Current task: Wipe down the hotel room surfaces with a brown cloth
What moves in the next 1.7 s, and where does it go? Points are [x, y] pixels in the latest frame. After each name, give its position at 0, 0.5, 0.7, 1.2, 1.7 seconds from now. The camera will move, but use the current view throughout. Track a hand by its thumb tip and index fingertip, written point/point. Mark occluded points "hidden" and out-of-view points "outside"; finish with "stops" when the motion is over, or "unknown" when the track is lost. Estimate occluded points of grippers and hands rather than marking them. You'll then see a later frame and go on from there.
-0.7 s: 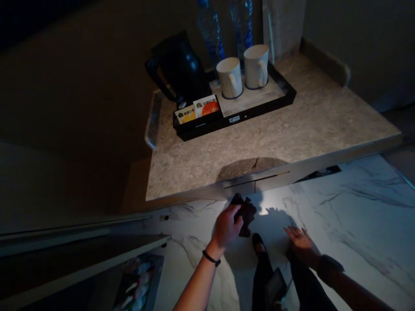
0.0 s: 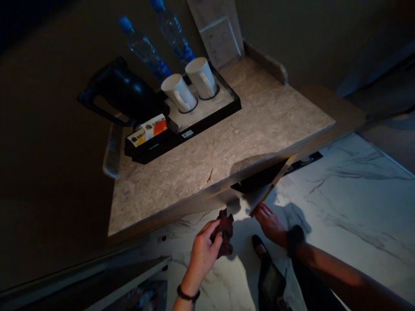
brown cloth: [224, 232] [298, 175] [308, 182] [269, 228] [208, 242]
wooden cabinet door: [271, 187] [307, 203] [311, 204] [298, 200] [298, 200]
wooden cabinet door: [198, 210] [198, 210] [198, 210] [198, 210] [206, 220]
left hand: [220, 232]/[224, 220] [313, 189]/[310, 176] [310, 169]/[303, 156] [267, 235]/[264, 220] [208, 243]/[206, 227]
right hand: [260, 217]/[250, 212] [319, 241]/[304, 235] [335, 251]/[313, 233] [283, 212]/[277, 205] [237, 220]/[237, 218]

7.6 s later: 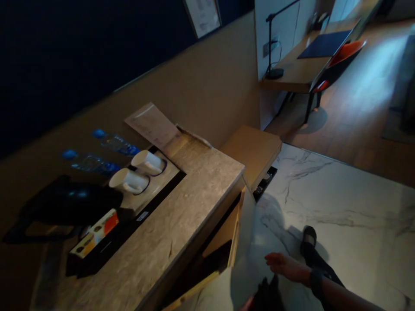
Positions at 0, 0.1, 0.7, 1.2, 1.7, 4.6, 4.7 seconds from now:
brown cloth: hidden [282, 259] [251, 142] [264, 139] [225, 158] [273, 136] [273, 135]
right hand: [267, 270]/[263, 263] [280, 247]/[280, 249] [269, 137]/[266, 138] [277, 140]/[276, 142] [274, 136]/[271, 135] [287, 129]/[285, 130] [288, 129]/[286, 130]

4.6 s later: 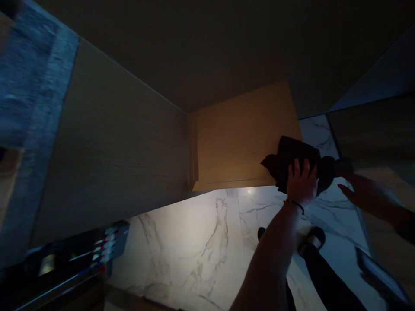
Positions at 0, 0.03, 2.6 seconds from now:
brown cloth: [295, 164] [296, 164] [252, 188]
left hand: [320, 181]/[319, 166] [316, 183]/[317, 168] [260, 191]/[259, 182]

